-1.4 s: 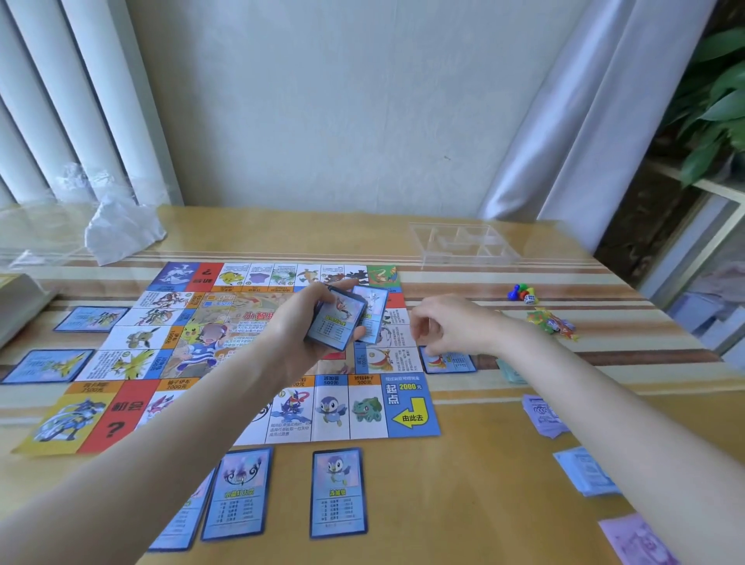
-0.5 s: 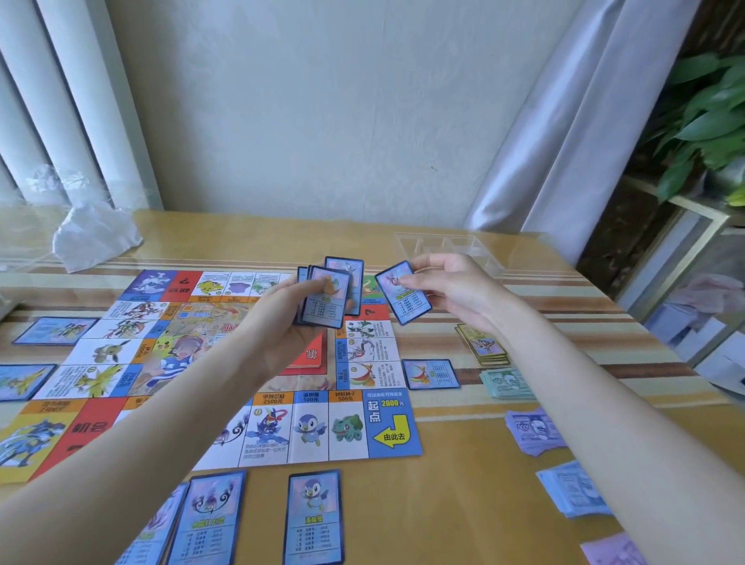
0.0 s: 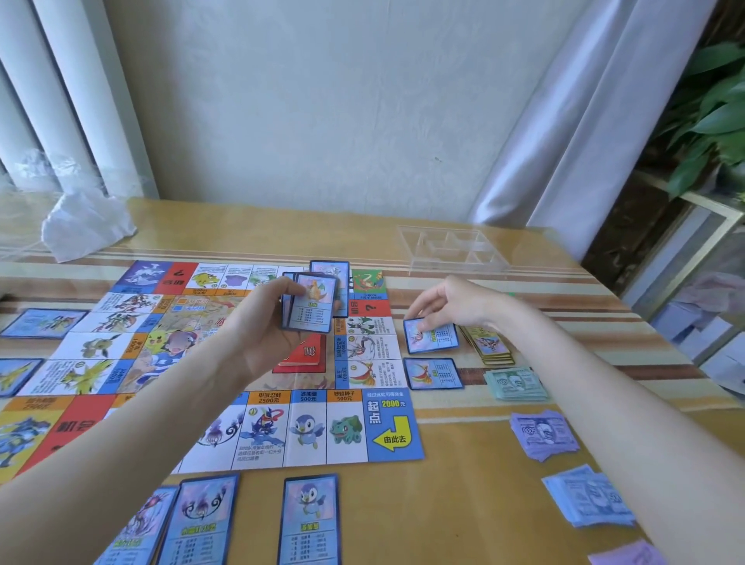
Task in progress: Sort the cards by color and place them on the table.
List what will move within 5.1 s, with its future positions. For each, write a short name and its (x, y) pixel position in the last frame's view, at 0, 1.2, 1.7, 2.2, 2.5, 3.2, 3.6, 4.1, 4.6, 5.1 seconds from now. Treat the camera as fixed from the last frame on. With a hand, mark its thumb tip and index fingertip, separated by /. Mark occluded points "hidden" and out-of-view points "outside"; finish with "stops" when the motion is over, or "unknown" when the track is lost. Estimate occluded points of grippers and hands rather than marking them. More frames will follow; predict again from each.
blue card with pink serpent creature: (431, 334) (421, 349) stops
blue card with orange dragon: (312, 303) (354, 268) (330, 240) (300, 251) (296, 251) (289, 256) stops
blue card with fiery orange creature: hidden (322, 271) (215, 212) (219, 252) (224, 261) (248, 235) (281, 216) (237, 253) (187, 269) (117, 270)
blue card with black creature: hidden hidden hidden hidden hidden (219, 229) (202, 222) (157, 266) (121, 302) outside
blue card with white creature: (334, 283) (345, 235) (234, 192) (238, 235) (245, 244) (248, 206) (227, 205) (192, 251) (140, 262) (16, 262)
left hand: (310, 292)/(323, 283) (331, 250)/(347, 248) (205, 189)/(219, 190) (215, 233)/(227, 232) (224, 242)/(235, 244) (235, 220)/(247, 212) (210, 210)/(217, 200) (168, 252)/(181, 244) (141, 291)/(159, 277) (1, 275)/(3, 260)
right hand: (416, 331)/(404, 321) (346, 280)/(346, 273) (336, 243)/(332, 230) (300, 249)/(295, 241) (292, 246)/(286, 238) (240, 233)/(239, 222) (278, 216)/(277, 209) (243, 247)/(230, 241) (189, 258)/(183, 249) (129, 269)/(100, 245)

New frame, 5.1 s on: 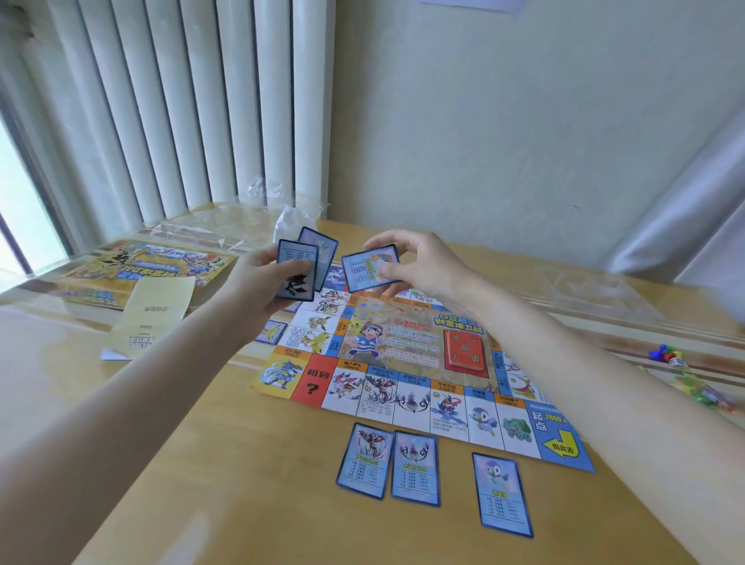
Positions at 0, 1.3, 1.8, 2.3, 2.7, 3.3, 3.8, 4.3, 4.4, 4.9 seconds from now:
blue card with fiery orange creature: (371, 268) (368, 279) (369, 275) (356, 283) (369, 285) (463, 277) (508, 267) (501, 276) (490, 278) (459, 310)
blue card with black creature: (296, 270) (290, 267) (275, 266) (267, 267) (285, 275) (352, 283) (381, 279) (392, 278) (389, 278) (364, 293)
blue card with white creature: (319, 254) (308, 251) (291, 249) (283, 250) (302, 258) (370, 267) (400, 264) (412, 265) (410, 264) (385, 276)
left hand: (311, 261)/(313, 252) (302, 256)/(302, 247) (286, 255)/(285, 244) (278, 257)/(277, 247) (295, 264)/(294, 256) (365, 274)/(364, 265) (394, 271)/(396, 261) (407, 271)/(407, 260) (403, 271)/(405, 259) (379, 286)/(381, 275)
right hand: (380, 269)/(364, 250) (376, 288)/(366, 263) (386, 282)/(370, 260) (369, 289)/(354, 268) (374, 286)/(371, 273) (460, 290)/(457, 256) (503, 282)/(504, 249) (497, 291)/(498, 258) (485, 293)/(487, 259) (459, 325)/(452, 292)

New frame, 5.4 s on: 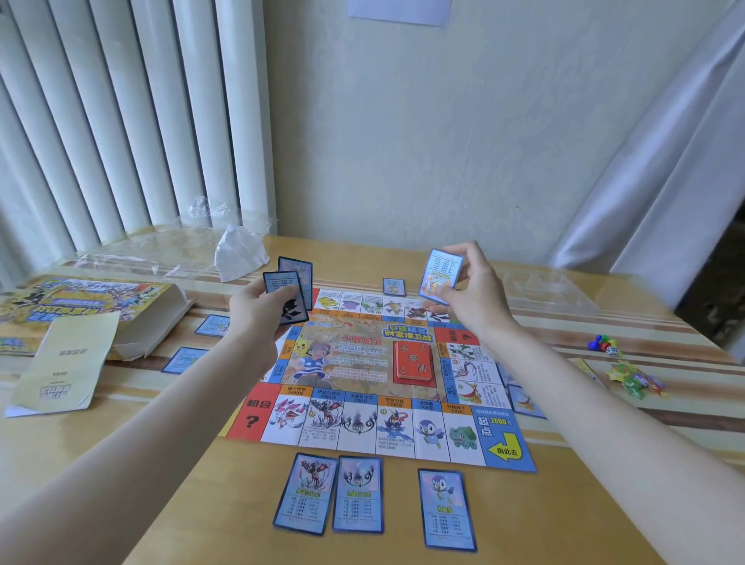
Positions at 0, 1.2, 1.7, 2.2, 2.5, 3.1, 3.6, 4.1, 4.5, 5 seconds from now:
blue card with fiery orange creature: (441, 276) (416, 276) (453, 242) (377, 331) (351, 346) (319, 309) (335, 293) (351, 344) (378, 327) (381, 308)
blue card with black creature: (285, 297) (313, 287) (308, 285) (252, 305) (220, 308) (209, 303) (233, 281) (321, 321) (352, 322) (397, 224)
blue card with white creature: (298, 277) (326, 270) (321, 268) (269, 285) (240, 284) (238, 280) (254, 259) (338, 298) (366, 296) (389, 199)
left hand: (294, 285)/(291, 275) (323, 278)/(323, 269) (317, 277)/(316, 266) (263, 294)/(262, 282) (234, 291)/(230, 279) (227, 291)/(229, 276) (253, 270)/(249, 256) (337, 313)/(347, 297) (357, 309)/(365, 303) (383, 217)/(389, 202)
right hand: (437, 286)/(441, 256) (429, 267)/(418, 248) (465, 241)/(452, 231) (391, 320)/(390, 313) (365, 328)/(365, 326) (329, 285)/(324, 276) (356, 270)/(336, 274) (348, 262)/(337, 305) (365, 299)/(368, 311) (414, 204)/(419, 196)

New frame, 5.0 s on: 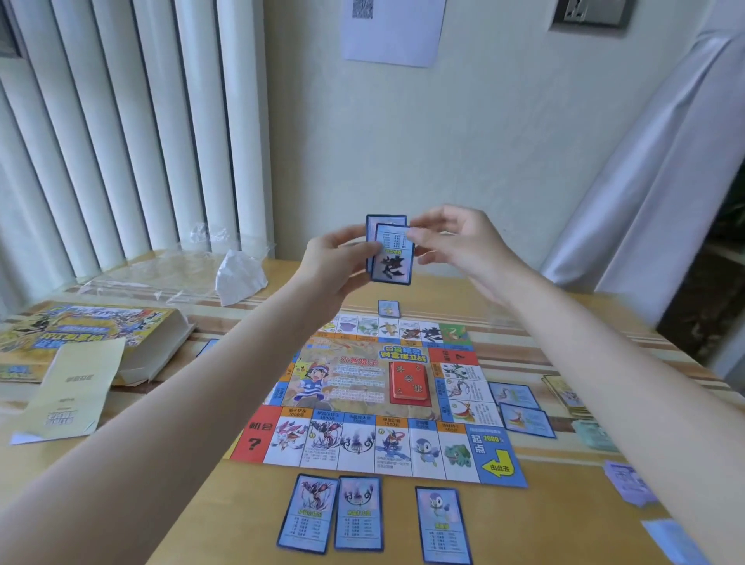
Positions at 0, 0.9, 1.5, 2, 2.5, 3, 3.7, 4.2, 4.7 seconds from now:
blue card with fiery orange creature: (378, 331) (381, 308) (390, 315) (399, 321) (367, 306) (313, 293) (275, 341) (275, 357) (265, 351)
blue card with black creature: (392, 254) (434, 304) (427, 314) stops
blue card with white creature: (384, 231) (373, 289) (377, 300) (395, 298) (440, 282) (431, 271) (342, 376) (334, 402) (331, 381)
left hand: (379, 247)/(385, 233) (369, 286)/(370, 279) (373, 298)/(375, 291) (387, 297)/(392, 287) (362, 301)/(367, 284) (306, 279)/(303, 281) (276, 322)/(271, 323) (277, 336)/(273, 337) (267, 332)/(261, 333)
right hand: (407, 235)/(412, 228) (436, 294)/(434, 288) (430, 304)/(432, 298) (399, 293)/(398, 297) (446, 281)/(442, 278) (438, 269)/(433, 271) (344, 366)/(344, 354) (333, 374)/(337, 374) (327, 349)/(332, 353)

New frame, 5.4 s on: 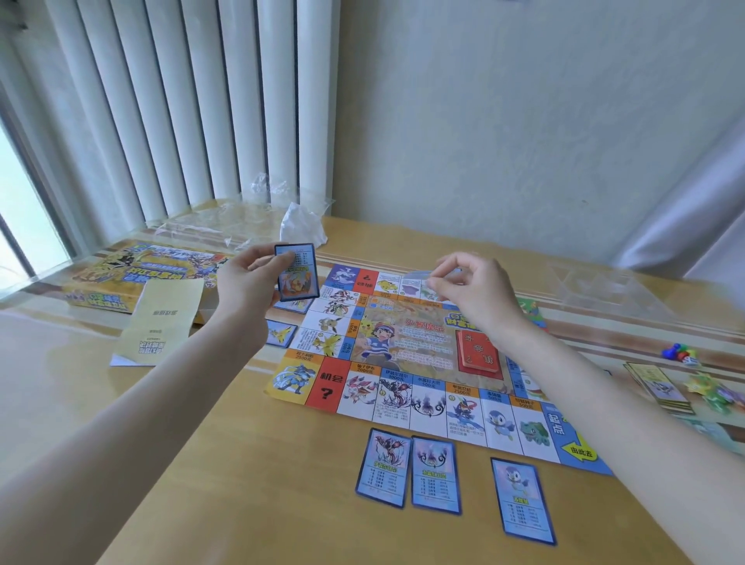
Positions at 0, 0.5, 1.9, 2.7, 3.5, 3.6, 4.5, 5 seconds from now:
blue card with fiery orange creature: (297, 271) (330, 269) (453, 305) (385, 309) (316, 312) (320, 315) (400, 297) (422, 229)
blue card with white creature: (421, 278) (465, 256) (582, 318) (482, 369) (372, 346) (370, 351) (452, 273) (539, 269)
left hand: (291, 250)/(286, 248) (325, 248)/(323, 247) (451, 284)/(448, 285) (385, 288)/(377, 285) (315, 290)/(314, 291) (318, 290)/(318, 291) (382, 280)/(383, 285) (401, 231)/(396, 235)
right hand: (430, 279)/(434, 283) (481, 242)/(485, 245) (595, 302)/(599, 305) (490, 343)/(489, 341) (387, 326)/(389, 322) (385, 330)/(386, 326) (483, 264)/(476, 254) (568, 268)/(570, 261)

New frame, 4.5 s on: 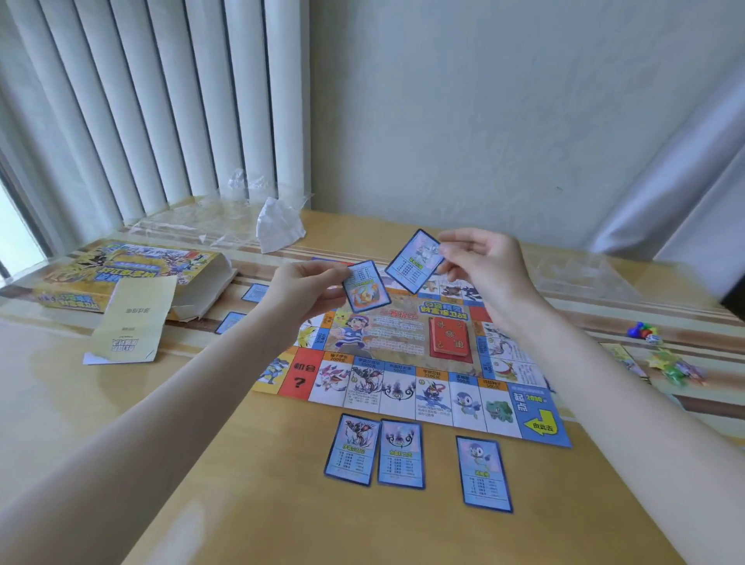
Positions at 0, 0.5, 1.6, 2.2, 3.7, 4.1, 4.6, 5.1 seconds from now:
blue card with fiery orange creature: (365, 287) (385, 219) (509, 293) (467, 275) (561, 279) (554, 291) (519, 291) (496, 267)
blue card with white creature: (416, 261) (501, 255) (511, 294) (476, 302) (568, 298) (558, 309) (524, 309) (500, 287)
stack of yellow cards: (626, 361) (626, 361) (626, 361) (626, 361) (626, 361) (629, 362) (615, 339) (537, 278)
left hand: (347, 270)/(349, 275) (365, 222)/(358, 225) (509, 263)/(521, 281) (474, 297)/(484, 274) (570, 283)/(587, 288) (564, 286)/(581, 285) (527, 295)/(545, 291) (512, 262)/(530, 268)
right hand: (444, 251)/(437, 242) (528, 252)/(529, 245) (511, 276)/(511, 272) (490, 288)/(487, 275) (602, 282)/(599, 284) (611, 358)/(635, 355) (609, 342)/(604, 330) (522, 280)/(507, 267)

